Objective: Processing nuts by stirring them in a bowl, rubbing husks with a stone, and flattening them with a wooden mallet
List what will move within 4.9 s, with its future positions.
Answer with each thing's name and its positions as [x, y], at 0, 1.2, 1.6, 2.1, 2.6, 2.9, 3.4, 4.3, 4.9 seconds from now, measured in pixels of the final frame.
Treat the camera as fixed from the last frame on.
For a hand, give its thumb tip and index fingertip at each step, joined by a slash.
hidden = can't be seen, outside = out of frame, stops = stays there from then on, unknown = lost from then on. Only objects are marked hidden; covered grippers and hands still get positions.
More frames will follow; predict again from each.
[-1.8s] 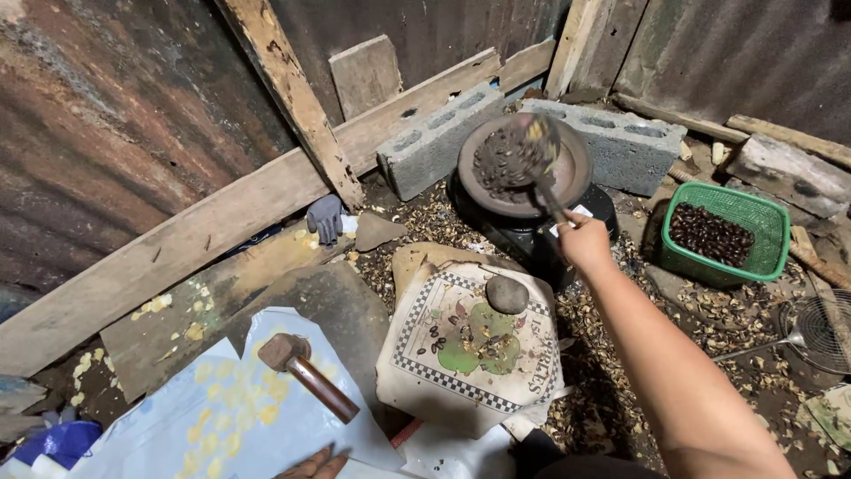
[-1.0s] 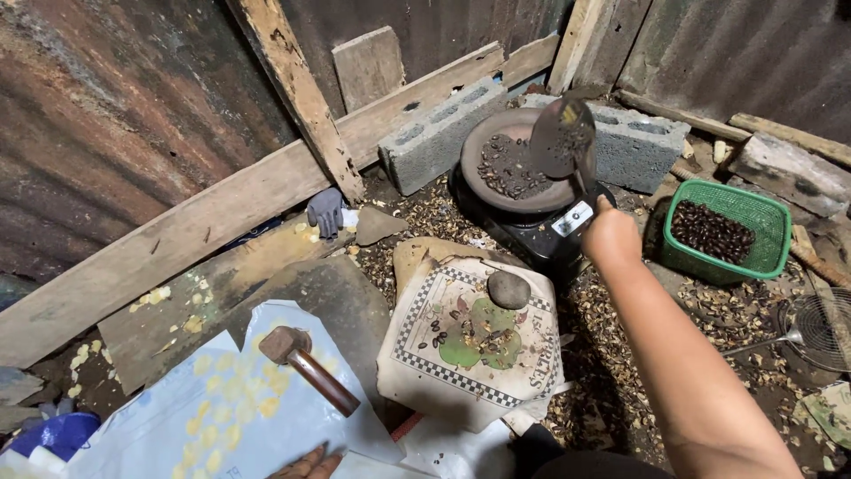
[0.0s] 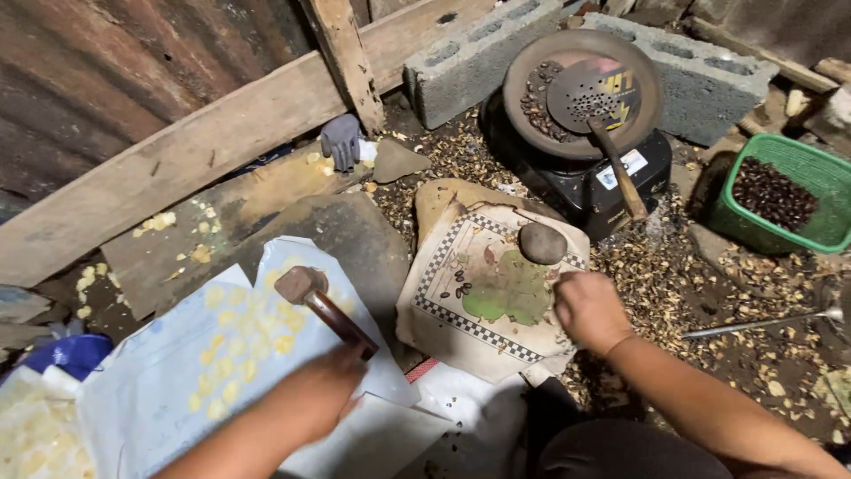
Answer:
round grey stone: [543, 242] [519, 269] [517, 271] [504, 270] [508, 268] [494, 282] [490, 269] [491, 265] [495, 286]
left hand: [355, 401]/[359, 372] [501, 295]/[498, 282] [473, 284]/[475, 277] [491, 291]/[486, 277] [466, 283]/[468, 275] [474, 281]/[472, 275] [465, 288]/[470, 277] [463, 287]/[461, 274] [481, 286]/[473, 275]
right hand: [565, 293]/[564, 299] [523, 285]/[522, 253] [515, 282]/[521, 259] [508, 285]/[509, 254] [508, 279]/[515, 258] [499, 297]/[493, 273] [491, 285]/[490, 253] [493, 277]/[498, 250] [504, 304]/[500, 278]

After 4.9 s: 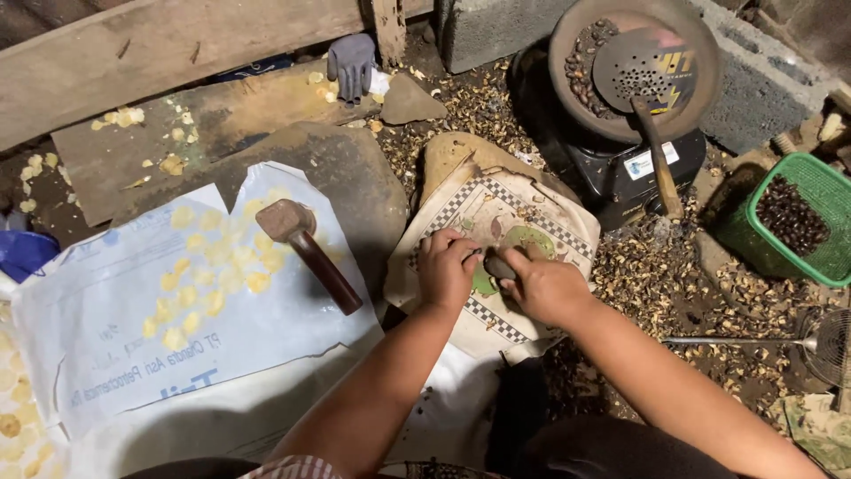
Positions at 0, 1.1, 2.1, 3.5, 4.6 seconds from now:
round grey stone: [500, 265] [518, 243] [495, 240] [547, 233] [547, 233]
left hand: [482, 260]/[476, 248] [486, 252]/[481, 242] [471, 275]/[457, 233] [474, 257]/[476, 262] [475, 263]/[477, 251]
right hand: [507, 286]/[507, 257] [519, 257]/[532, 230] [501, 258]/[503, 226] [512, 256]/[503, 254] [510, 287]/[514, 280]

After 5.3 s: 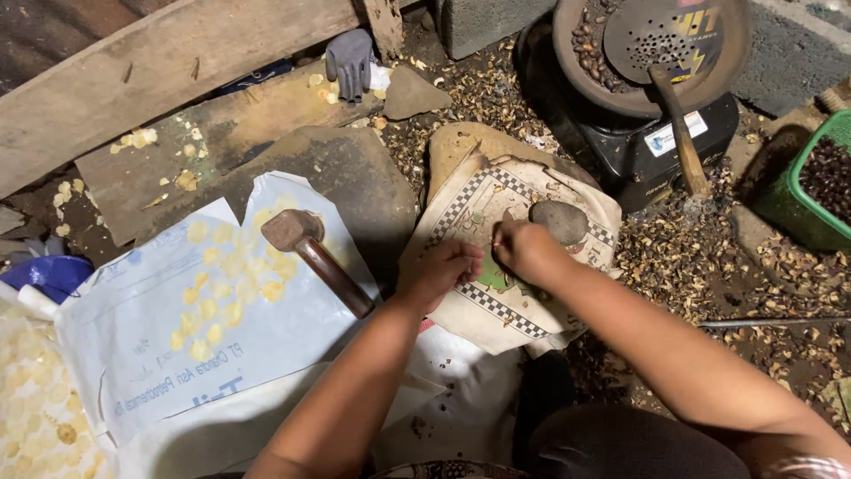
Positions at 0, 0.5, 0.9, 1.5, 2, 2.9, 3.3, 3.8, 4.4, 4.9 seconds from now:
left hand: [476, 258]/[483, 257] [509, 285]/[514, 274] [506, 279]/[506, 270] [509, 276]/[510, 264] [522, 273]/[524, 261] [507, 264]/[511, 260] [490, 246]/[516, 247] [512, 256]/[532, 251] [514, 257]/[531, 246] [513, 262]/[528, 255]
right hand: [501, 250]/[501, 245] [544, 298]/[543, 293] [543, 303]/[540, 296] [552, 272]/[543, 269] [540, 275]/[537, 277] [544, 292]/[541, 288] [527, 302]/[516, 286] [530, 284]/[525, 282] [528, 284]/[529, 277] [547, 274]/[541, 257]

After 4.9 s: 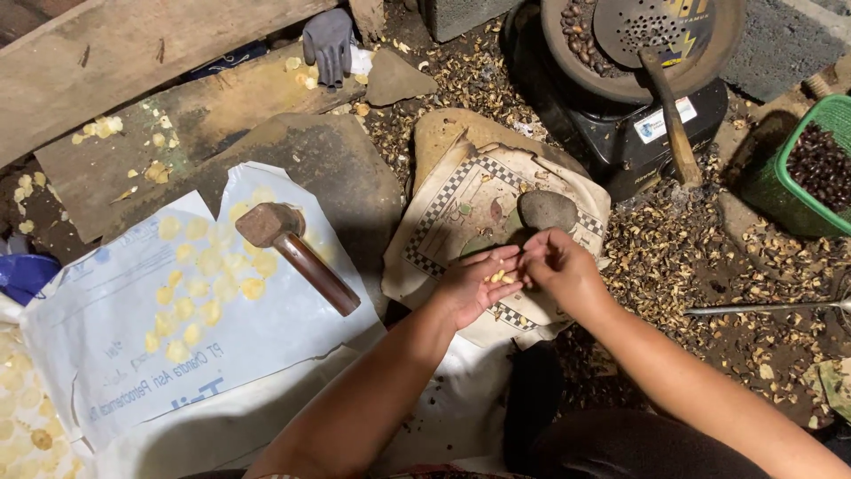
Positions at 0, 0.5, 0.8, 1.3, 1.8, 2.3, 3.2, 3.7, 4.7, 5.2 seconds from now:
mallet with brown handle: [293, 247] [293, 247] [293, 247] [293, 247] [277, 236] [162, 244] [124, 258] [64, 247] [1, 231] [85, 230]
handful of pale nut kernels: [501, 277] [481, 284] [498, 286] [305, 207] hidden hidden hidden hidden hidden hidden
left hand: [499, 254]/[514, 247] [482, 245]/[501, 262] [476, 240]/[513, 258] [319, 186]/[344, 175] [121, 298]/[120, 289] [144, 269]/[131, 265] [100, 305]/[93, 301] [119, 266]/[105, 268] [132, 253]/[103, 240] [101, 300]/[96, 291]
right hand: [533, 266]/[527, 250] [520, 310]/[519, 303] [523, 277]/[515, 256] [509, 218]/[496, 205] [267, 254]/[300, 220] [162, 256]/[203, 245] [126, 270]/[156, 246] [61, 254]/[101, 241] outside/[36, 225] [81, 239]/[123, 216]

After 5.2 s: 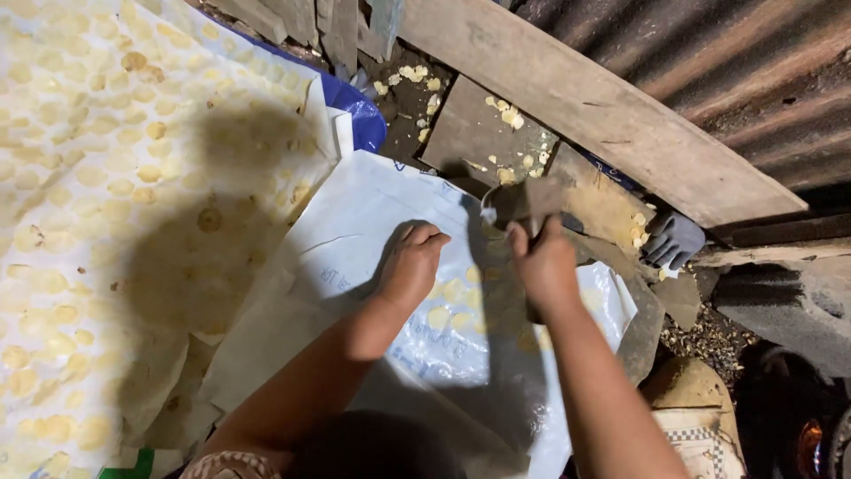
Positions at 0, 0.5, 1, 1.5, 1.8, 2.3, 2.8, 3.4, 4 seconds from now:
mallet with brown handle: [528, 226] [580, 248] [510, 248] [590, 230] [491, 260] [491, 266] [475, 279] [466, 279] [479, 282]
left hand: [443, 247]/[449, 240] [477, 258]/[472, 237] [437, 249]/[438, 238] [471, 252]/[465, 243] [428, 249]/[428, 245] [424, 253]/[434, 243] [418, 267]/[421, 232] [404, 269]/[416, 239] [402, 271]/[416, 245]
right hand: [516, 225]/[538, 235] [550, 244]/[572, 255] [494, 250]/[518, 263] [580, 244]/[590, 240] [479, 270]/[506, 274] [478, 275]/[502, 277] [462, 286]/[478, 305] [457, 290]/[485, 290] [468, 279]/[479, 280]

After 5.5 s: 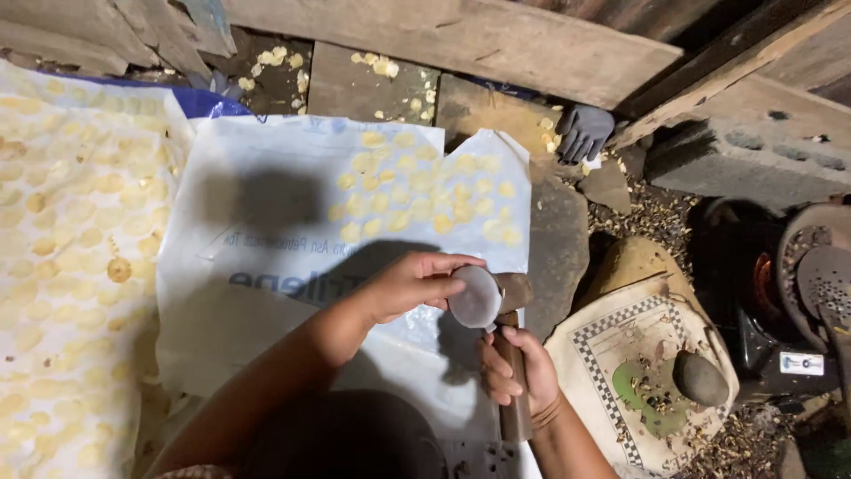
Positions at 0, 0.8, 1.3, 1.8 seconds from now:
mallet with brown handle: [507, 326] [470, 339] [471, 274] [492, 282]
left hand: [458, 288]/[480, 267] [421, 317]/[444, 292] [378, 271]/[391, 245] [372, 311]/[399, 277]
right hand: [510, 330]/[496, 343] [477, 342]/[464, 354] [460, 296]/[482, 279] [744, 382]/[755, 375]

